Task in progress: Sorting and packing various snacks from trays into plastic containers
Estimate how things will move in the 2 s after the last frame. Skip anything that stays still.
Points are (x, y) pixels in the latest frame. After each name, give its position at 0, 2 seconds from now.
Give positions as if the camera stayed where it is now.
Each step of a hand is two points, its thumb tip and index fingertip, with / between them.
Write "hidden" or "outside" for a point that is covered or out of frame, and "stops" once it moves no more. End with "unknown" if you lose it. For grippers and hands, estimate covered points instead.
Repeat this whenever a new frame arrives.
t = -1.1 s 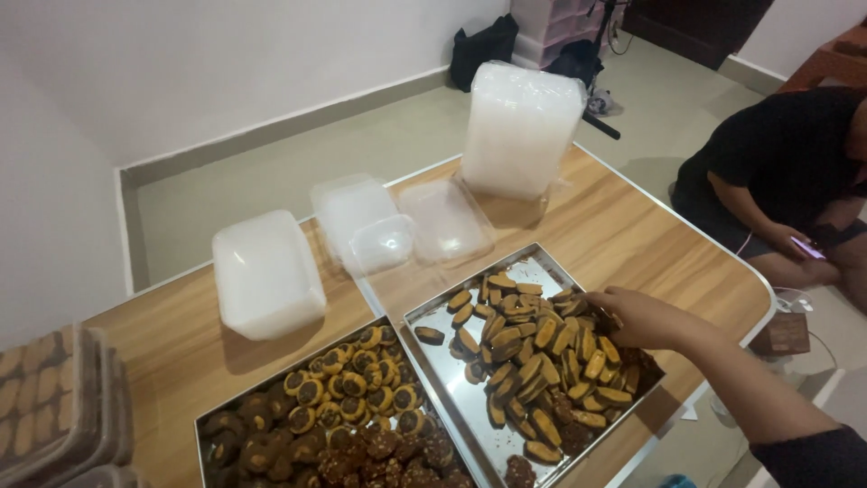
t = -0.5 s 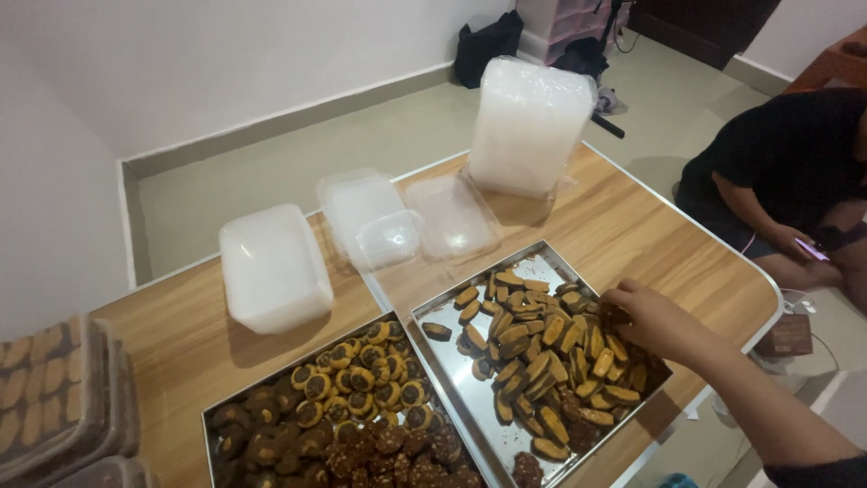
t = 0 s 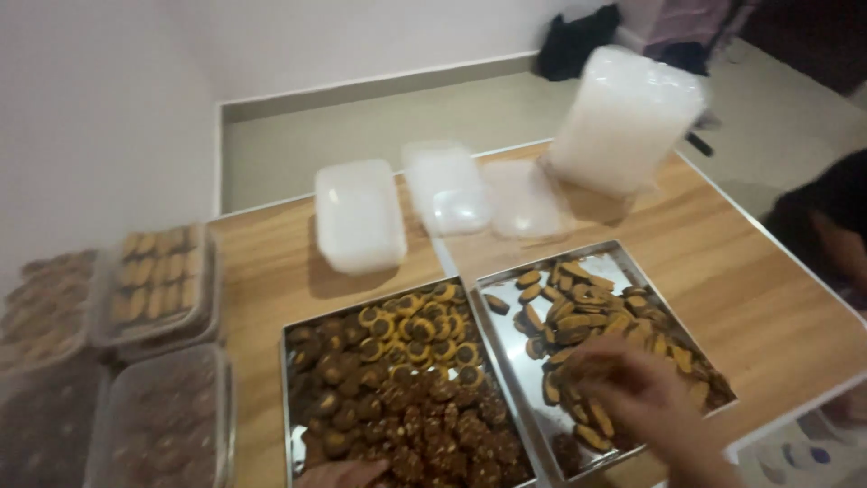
chocolate nut cookie: (585, 369) (436, 405)
left hand: (392, 487)/(395, 455) (294, 468)/(303, 456)
right hand: (582, 388)/(579, 359) (472, 437)/(442, 409)

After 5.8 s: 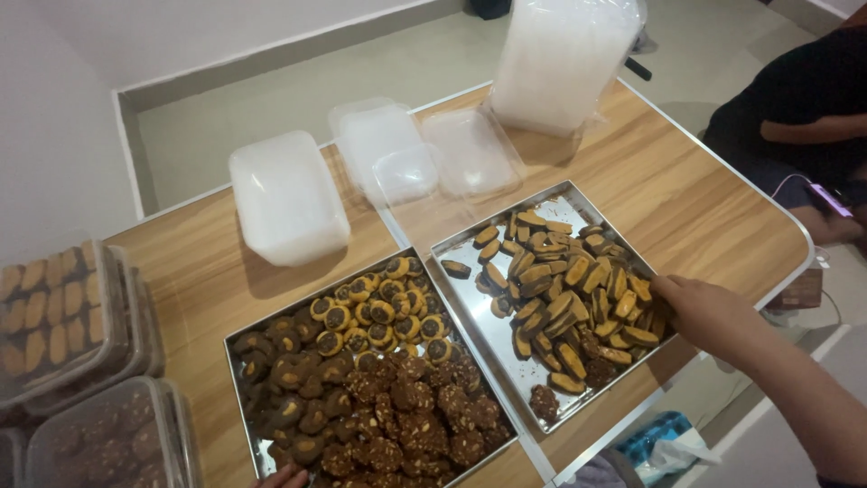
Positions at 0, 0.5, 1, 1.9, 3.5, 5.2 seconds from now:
chocolate nut cookie: hidden (663, 306) (679, 286) (464, 380) hidden hidden
right hand: (670, 318)/(654, 303) (662, 316)/(651, 312) (659, 301)/(649, 292) (478, 400)/(447, 370) (653, 311)/(650, 307) (568, 352)/(543, 326)

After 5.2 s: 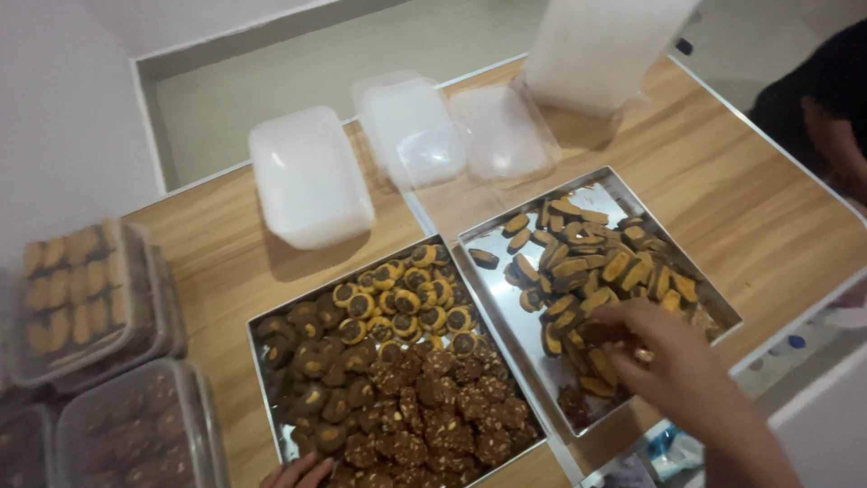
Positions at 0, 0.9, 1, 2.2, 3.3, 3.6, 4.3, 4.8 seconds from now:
chocolate nut cookie: hidden (631, 373) (630, 372) (438, 425) hidden hidden hidden hidden
chocolate nut cookie: (573, 404) (573, 404) (573, 404) (573, 404) (511, 393) (390, 439) hidden hidden
left hand: outside/(331, 459) outside/(325, 464) outside/(324, 462) (334, 480)/(327, 457) (331, 487)/(322, 462) (332, 482)/(328, 458) (375, 413)/(375, 369) (358, 418)/(357, 386)
right hand: (614, 351)/(587, 323) (629, 391)/(631, 360) (629, 389)/(632, 358) (462, 449)/(434, 432) (522, 409)/(506, 392) (410, 471)/(405, 450) (532, 348)/(517, 337) (615, 329)/(605, 317)

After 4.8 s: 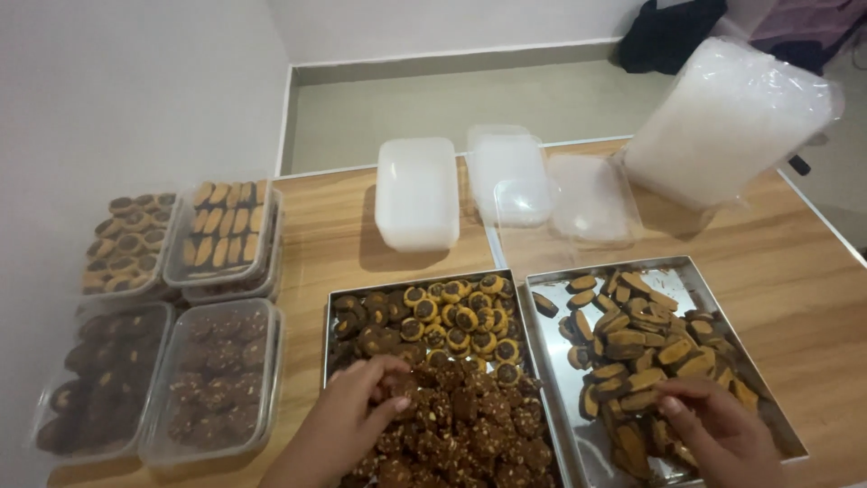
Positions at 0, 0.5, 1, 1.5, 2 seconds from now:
left hand: (406, 399)/(411, 373) (410, 418)/(413, 410) (402, 431)/(397, 405) (341, 405)/(312, 370) (329, 423)/(318, 363)
right hand: (667, 405)/(658, 391) (641, 388)/(633, 380) (645, 375)/(638, 369) (770, 373)/(789, 360) (748, 377)/(738, 380)

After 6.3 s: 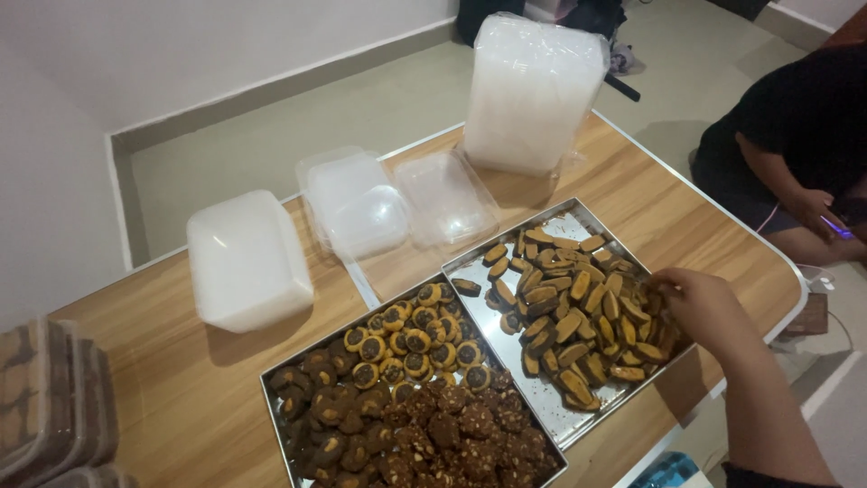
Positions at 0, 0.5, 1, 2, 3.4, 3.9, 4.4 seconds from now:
clear plastic container: (248, 255) (248, 255) (248, 255) (246, 243) outside outside outside
right hand: (669, 286)/(648, 287) (650, 283)/(632, 273) (410, 276)/(407, 267) (299, 238)/(308, 242) outside/(371, 477) (572, 405)/(532, 368) (611, 334)/(600, 313)

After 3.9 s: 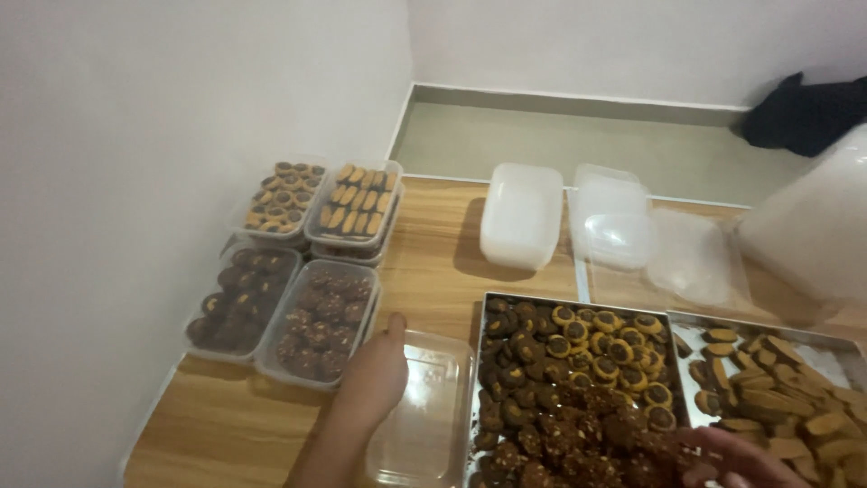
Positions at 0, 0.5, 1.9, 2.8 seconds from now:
clear plastic container: (421, 409) (411, 390) (435, 409) (434, 407)
oblong yellow and brown cookie: hidden hidden (454, 357) (425, 360)
left hand: (386, 360)/(401, 339) (395, 352)/(393, 315) (406, 360)/(413, 336) (395, 397)/(402, 369)
right hand: outside/(712, 442) (828, 479)/(821, 454) (464, 373)/(448, 360) (457, 397)/(429, 373)

